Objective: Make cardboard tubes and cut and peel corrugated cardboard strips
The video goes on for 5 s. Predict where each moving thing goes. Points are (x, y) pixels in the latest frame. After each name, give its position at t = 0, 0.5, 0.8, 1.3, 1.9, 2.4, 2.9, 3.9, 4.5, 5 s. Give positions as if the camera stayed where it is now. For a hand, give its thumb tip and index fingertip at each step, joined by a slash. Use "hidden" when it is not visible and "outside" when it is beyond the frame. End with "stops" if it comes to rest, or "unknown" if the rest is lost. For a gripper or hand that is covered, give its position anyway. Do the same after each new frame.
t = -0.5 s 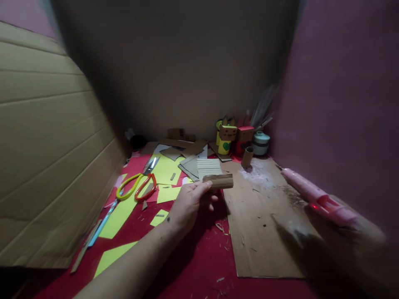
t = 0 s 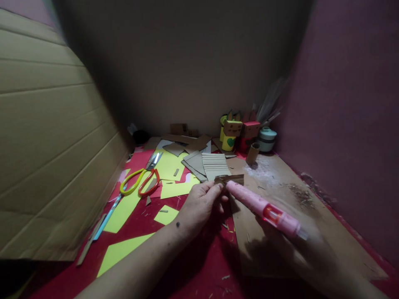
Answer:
corrugated cardboard piece for a tube: (221, 173) (222, 175) (222, 176) (223, 177) (222, 176) (223, 176) (224, 176) (223, 175) (223, 174) (241, 181)
pink hot glue gun: hidden (262, 210) (266, 209) (263, 209) (263, 208) (269, 208) (274, 206) (282, 204) (299, 198) (303, 197)
left hand: (225, 183)/(228, 197) (225, 186)/(229, 200) (225, 185)/(229, 198) (225, 187)/(229, 201) (227, 186)/(231, 200) (226, 186)/(230, 197) (225, 184)/(230, 194) (222, 183)/(230, 190) (222, 182)/(228, 185) (231, 189)/(241, 195)

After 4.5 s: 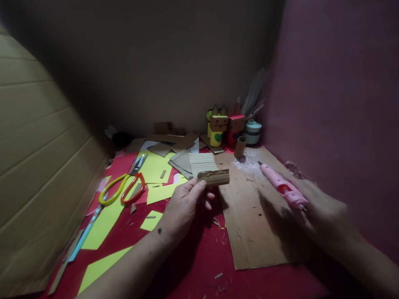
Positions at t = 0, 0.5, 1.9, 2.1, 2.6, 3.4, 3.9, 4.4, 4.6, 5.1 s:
corrugated cardboard piece for a tube: (209, 172) (227, 178) (230, 195) (232, 192) (232, 194) (226, 190) (225, 197) stops
pink hot glue gun: (284, 188) (286, 186) (295, 193) stops
left hand: (208, 181)/(216, 183) (217, 187)/(228, 192) (218, 191)/(223, 198) (219, 191)/(223, 200) (223, 195)/(226, 191) (219, 196)/(223, 196) (217, 196)/(220, 197) stops
right hand: (292, 198)/(283, 174) (284, 171)/(279, 162) (243, 186)/(234, 185) (244, 184)/(236, 183) (244, 185)/(237, 184) (237, 184)/(228, 169) (235, 192)/(223, 183) (234, 196)/(222, 185) (235, 197)/(222, 187) (235, 200)/(221, 189)

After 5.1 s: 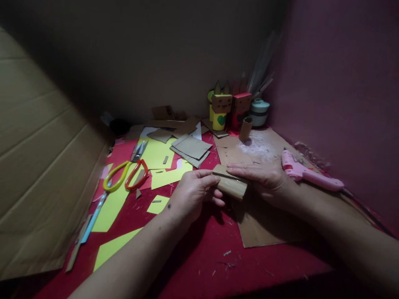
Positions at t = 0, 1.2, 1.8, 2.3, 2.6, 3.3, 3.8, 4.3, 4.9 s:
corrugated cardboard piece for a tube: (230, 182) (222, 170) (224, 170) (224, 169) (224, 168) (222, 166) (221, 166) (225, 165) (217, 167)
left hand: (222, 179)/(225, 178) (210, 167)/(210, 167) (212, 169)/(214, 169) (214, 167)/(217, 168) (213, 166)/(216, 168) (214, 166)/(216, 168) (213, 165)/(216, 166) (216, 166)/(218, 166) (223, 169)/(221, 169)
right hand: (242, 182)/(226, 171) (235, 175)/(239, 172) (240, 173)/(241, 167) (242, 176)/(243, 164) (241, 173)/(245, 165) (235, 163)/(238, 164) (234, 163)/(242, 165) (234, 165)/(242, 171) (230, 169)/(235, 173)

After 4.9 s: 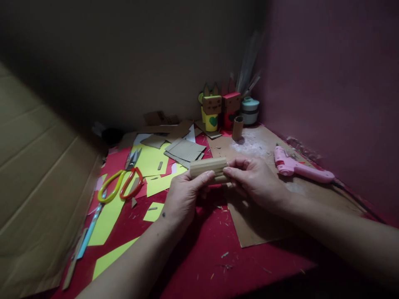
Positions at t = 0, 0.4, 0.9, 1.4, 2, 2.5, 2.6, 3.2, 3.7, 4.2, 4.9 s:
corrugated cardboard piece for a tube: (209, 169) (211, 169) (217, 166) (207, 167) (215, 169) (216, 162) (218, 164) (212, 167) (219, 166) (218, 166) (217, 184)
left hand: (215, 171)/(214, 171) (216, 173)/(215, 173) (217, 175)/(219, 169) (212, 171)/(209, 163) (222, 179)/(218, 169) (212, 173)/(213, 163) (215, 173)/(214, 163) (222, 174)/(218, 162) (194, 160)/(193, 152) (207, 167)/(209, 156) (198, 179)/(210, 173)
right hand: (222, 170)/(227, 174) (221, 177)/(221, 180) (219, 177)/(213, 168) (227, 164)/(222, 162) (222, 175)/(215, 175) (225, 169)/(220, 166) (227, 170)/(220, 166) (226, 175)/(219, 170) (229, 166)/(227, 166) (230, 169)/(224, 155) (223, 192)/(220, 154)

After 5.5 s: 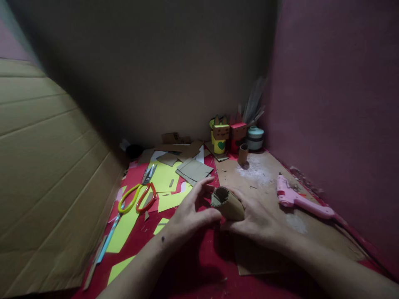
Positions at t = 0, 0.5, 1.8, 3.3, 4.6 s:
corrugated cardboard piece for a tube: (228, 204) (222, 212) (223, 215) (230, 200) (230, 210)
left hand: (222, 210)/(217, 180) (213, 213)/(220, 187) (223, 211)/(228, 207) (230, 225)/(220, 180) (233, 217)/(234, 203)
right hand: (223, 227)/(216, 191) (230, 193)/(212, 200) (225, 214)/(210, 206) (228, 201)/(217, 199) (224, 235)/(209, 215)

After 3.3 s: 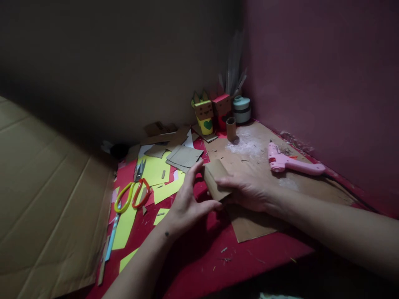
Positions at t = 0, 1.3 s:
corrugated cardboard piece for a tube: (218, 179) (216, 190)
left hand: (221, 203)/(205, 161) (219, 196)/(220, 181)
right hand: (214, 181)/(206, 180) (212, 215)/(195, 199)

